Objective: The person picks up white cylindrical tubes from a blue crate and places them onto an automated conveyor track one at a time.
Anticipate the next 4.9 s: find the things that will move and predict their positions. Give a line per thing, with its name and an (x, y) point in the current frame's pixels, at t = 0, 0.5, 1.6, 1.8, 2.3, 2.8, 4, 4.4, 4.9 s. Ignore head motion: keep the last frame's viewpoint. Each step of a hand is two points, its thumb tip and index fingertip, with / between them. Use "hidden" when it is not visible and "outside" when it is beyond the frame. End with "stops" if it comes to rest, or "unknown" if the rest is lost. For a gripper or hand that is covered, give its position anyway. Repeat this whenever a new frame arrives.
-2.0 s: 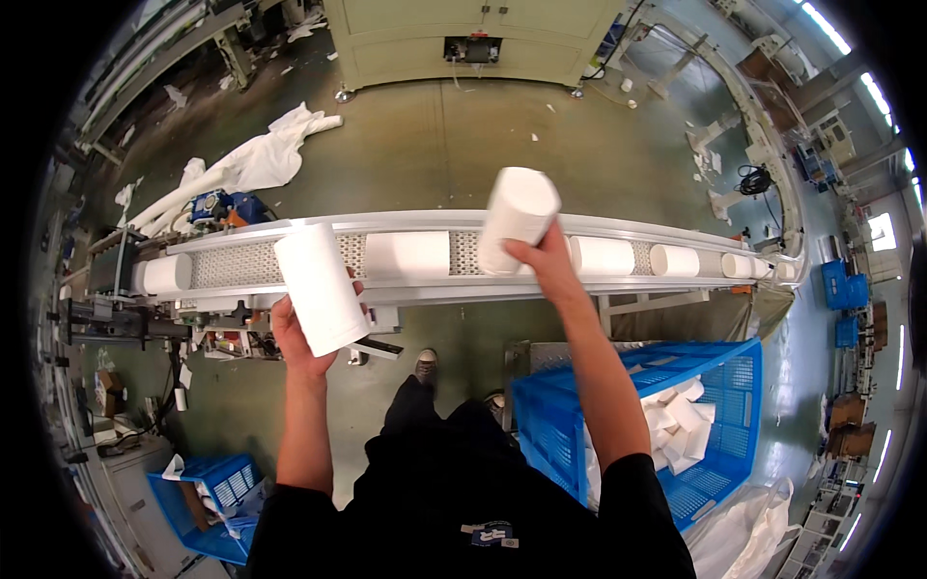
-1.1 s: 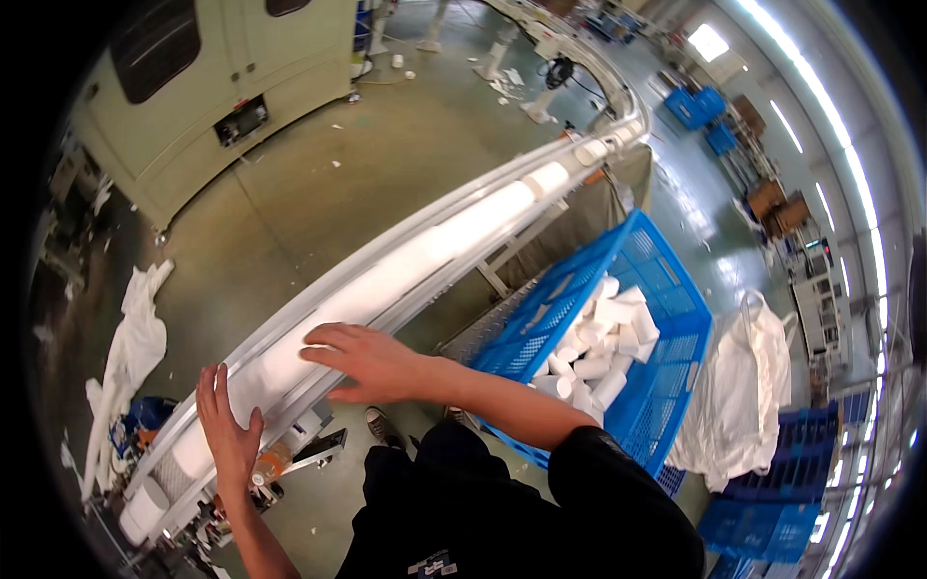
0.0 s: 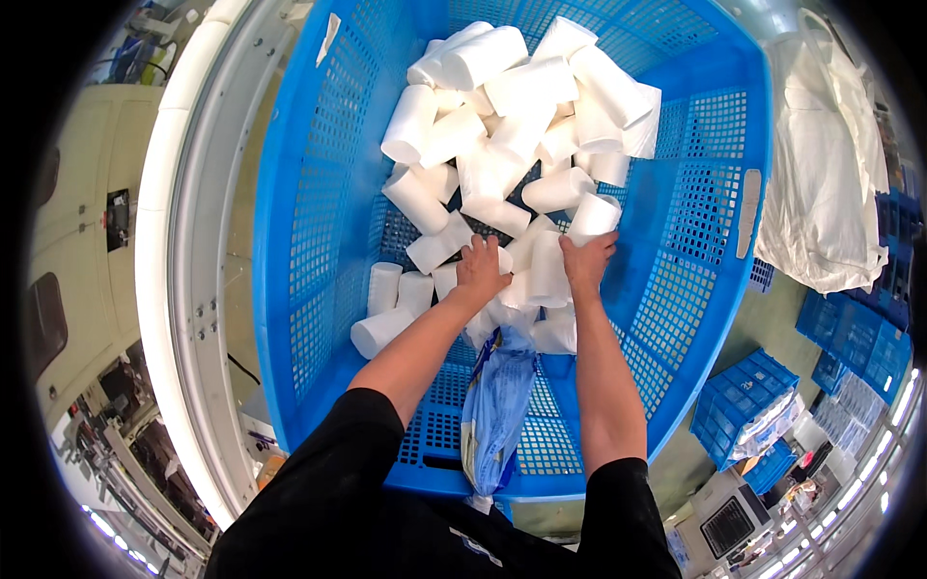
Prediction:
white paper roll: (487, 262) (344, 257) (255, 510) (269, 528) (276, 540) (275, 531) (272, 523) stops
white paper roll: (591, 224) (576, 179) hidden hidden hidden hidden hidden hidden hidden
left hand: (509, 281)/(491, 243) (296, 348)/(321, 261) (255, 515)/(243, 492) (269, 532)/(252, 509) (278, 543)/(259, 522) (277, 535)/(259, 512) (274, 527)/(255, 503) stops
right hand: (562, 241)/(620, 236) (538, 219)/(567, 185) (172, 355)/(184, 333) (165, 385)/(175, 367) (165, 392)/(171, 377) (161, 402)/(163, 386) (166, 366)/(159, 346) (160, 409)/(160, 389) (159, 414)/(155, 389)

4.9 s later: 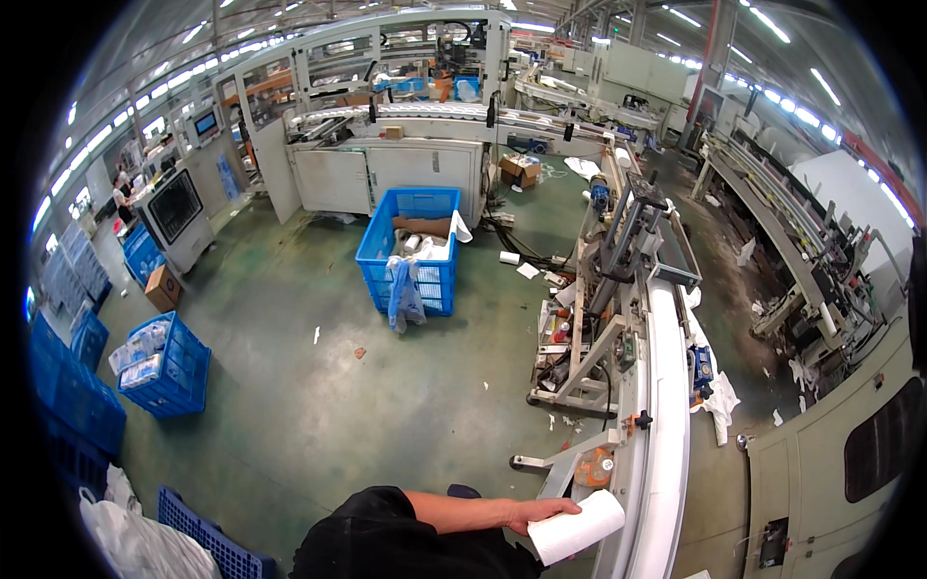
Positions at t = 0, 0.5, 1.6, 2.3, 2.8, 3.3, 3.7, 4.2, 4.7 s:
white paper roll: (575, 525) hidden (589, 517) (589, 550) (587, 557) outside outside outside outside

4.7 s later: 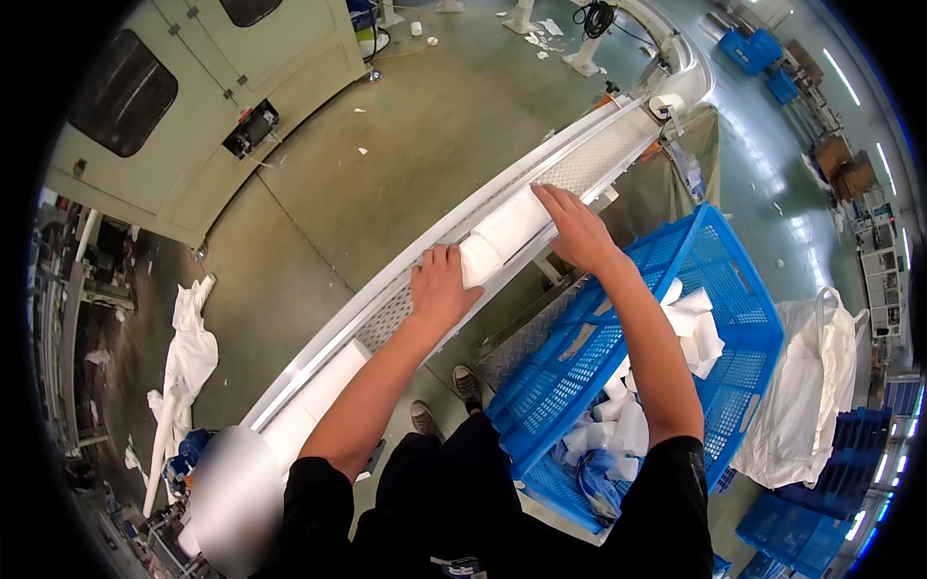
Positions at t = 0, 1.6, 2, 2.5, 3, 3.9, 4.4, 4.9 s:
white paper roll: hidden (608, 445) (591, 408) (572, 351) (642, 405) (285, 413) hidden hidden
white paper roll: hidden (663, 446) (622, 416) (661, 389) (772, 370) (330, 381) (367, 463) hidden
white paper roll: hidden (526, 419) (526, 419) (526, 419) (526, 419) (526, 419) (526, 419) (491, 414)
left hand: (477, 293)/(453, 245) (532, 456)/(539, 443) (590, 426)/(587, 398) (581, 346)/(561, 343) (623, 386)/(644, 383) (306, 432)/(273, 391) (567, 441)/(576, 409) (509, 431)/(506, 416)
right hand: (562, 236)/(538, 188) (781, 406)/(773, 391) (600, 417)/(627, 415) (667, 394)/(646, 387) (730, 374)/(744, 340) (364, 360)/(330, 343) (645, 373)/(656, 361) (580, 416)/(601, 429)

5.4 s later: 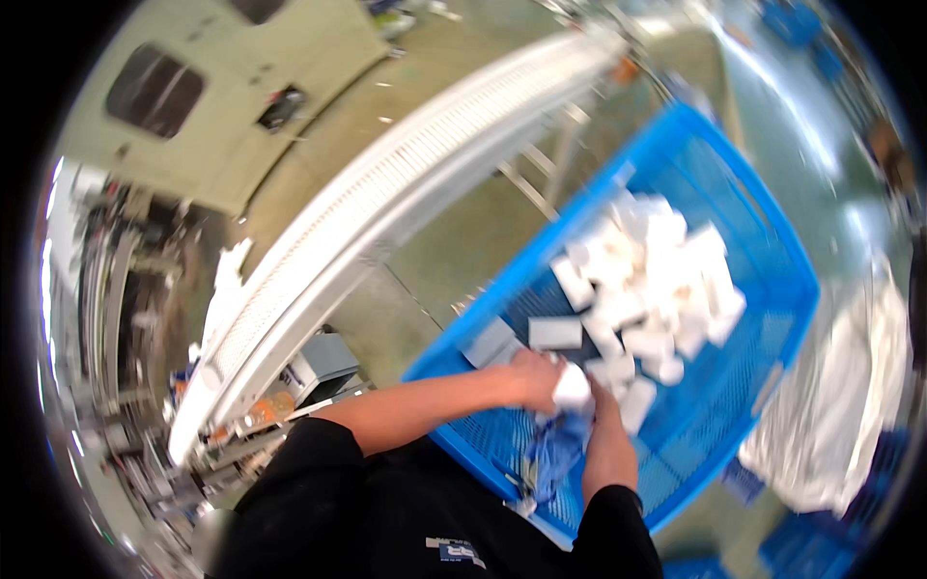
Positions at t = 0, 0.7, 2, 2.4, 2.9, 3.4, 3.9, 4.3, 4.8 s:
white paper roll: (569, 388) (276, 348) (234, 413) (225, 410) (288, 312) hidden hidden hidden hidden
white paper roll: (603, 376) (699, 326) (242, 322) (252, 323) hidden hidden hidden hidden hidden
white paper roll: (638, 402) (638, 402) (638, 402) (638, 402) (638, 402) (638, 402) (638, 396) (635, 399) (676, 337)
left hand: (545, 406)/(559, 361) (256, 340)/(321, 318) (224, 424)/(256, 386) (211, 421)/(243, 382) (280, 337)/(310, 302) (409, 363)/(436, 329) (517, 377)/(526, 357) (558, 375)/(552, 373) (549, 422)/(572, 415)
right hand: (587, 383)/(588, 394) (710, 325)/(699, 310) (265, 333)/(225, 303) (254, 356)/(224, 344) (310, 375)/(319, 298) unknown

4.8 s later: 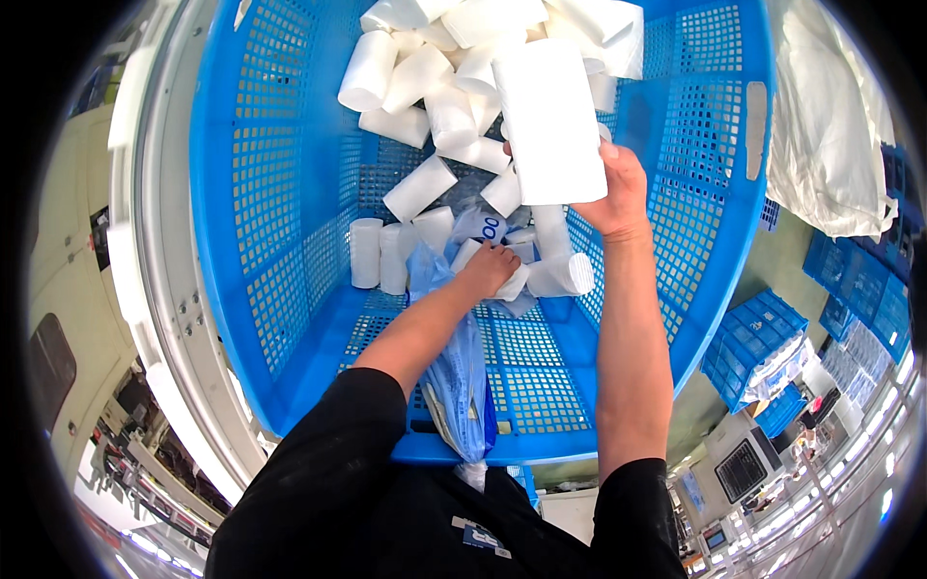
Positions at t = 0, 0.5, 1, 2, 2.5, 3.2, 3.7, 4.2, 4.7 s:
white paper roll: (550, 123) (660, 140) (687, 435) outside (145, 435) (195, 421) (273, 500) (276, 474) (113, 170)
white paper roll: (490, 271) (449, 215) (676, 47) (201, 546) (243, 513) (268, 510) (321, 537) (282, 513) (250, 490)
left hand: (495, 283)/(514, 261) (443, 176)/(455, 178) (685, 67)/(664, 45) (132, 470)/(173, 327) (236, 490)/(225, 462) (261, 496)/(248, 469) (331, 533)/(313, 500) (276, 502)/(273, 473) (250, 486)/(249, 450)
right hand: (607, 143)/(548, 115) (658, 163)/(630, 133) (686, 497)/(703, 416) (706, 522)/(640, 327) (168, 413)/(118, 390) (216, 416)/(173, 389) (295, 506)/(249, 479) (312, 487)/(265, 421) (135, 188)/(147, 98)

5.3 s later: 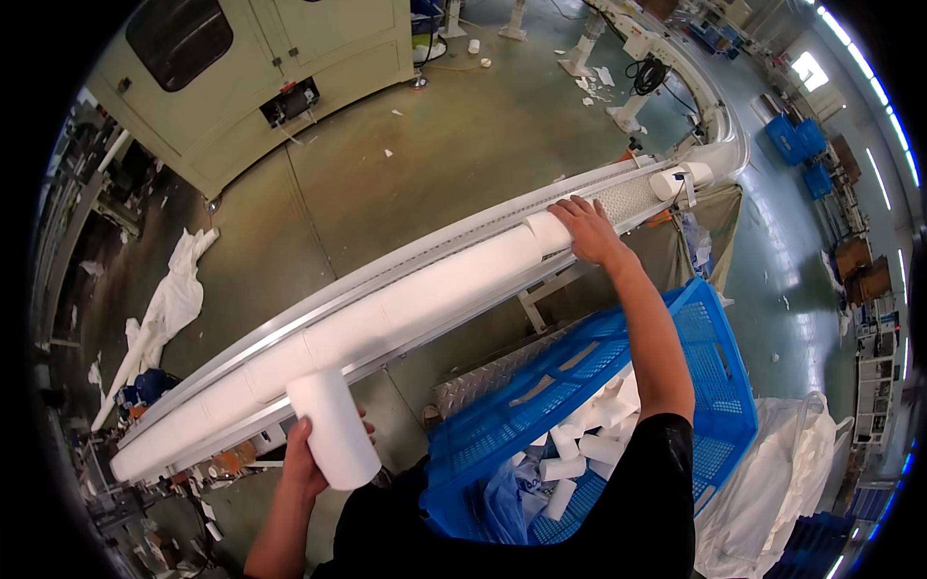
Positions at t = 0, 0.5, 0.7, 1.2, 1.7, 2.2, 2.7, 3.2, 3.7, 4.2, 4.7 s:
white paper roll: (559, 227) (494, 258) (494, 258) hidden hidden hidden hidden hidden hidden hidden hidden
white paper roll: (333, 427) (492, 355) (573, 216) (554, 206) (526, 222) (493, 241) hidden hidden hidden hidden hidden
white paper roll: (527, 431) (527, 431) (527, 431) (527, 431) (527, 431) (527, 431) (527, 431) (528, 426) (531, 438) (526, 467) (361, 408)
white paper roll: (562, 468) (562, 468) (562, 468) (562, 468) (562, 468) (562, 468) (562, 468) (564, 461) (566, 467) (633, 537) (478, 483)
left hand: (302, 414)/(350, 400) (482, 391)/(457, 320) (425, 412)/(410, 359) (338, 470)/(343, 456) (346, 439)/(355, 429) (320, 500)/(327, 486) (388, 512)/(389, 507) (521, 441)/(527, 416) (531, 453)/(523, 429) (516, 453)/(557, 469) (319, 397)/(383, 398)
right hand: (579, 234)/(556, 206) (501, 390)/(499, 313) (564, 253)/(578, 196) (589, 217)/(574, 181) (572, 211)/(551, 185) (528, 256)/(521, 219) (642, 477)/(655, 458) (541, 454)/(550, 470) (559, 457)/(558, 464) (643, 539)/(632, 489) (547, 486)/(505, 409)

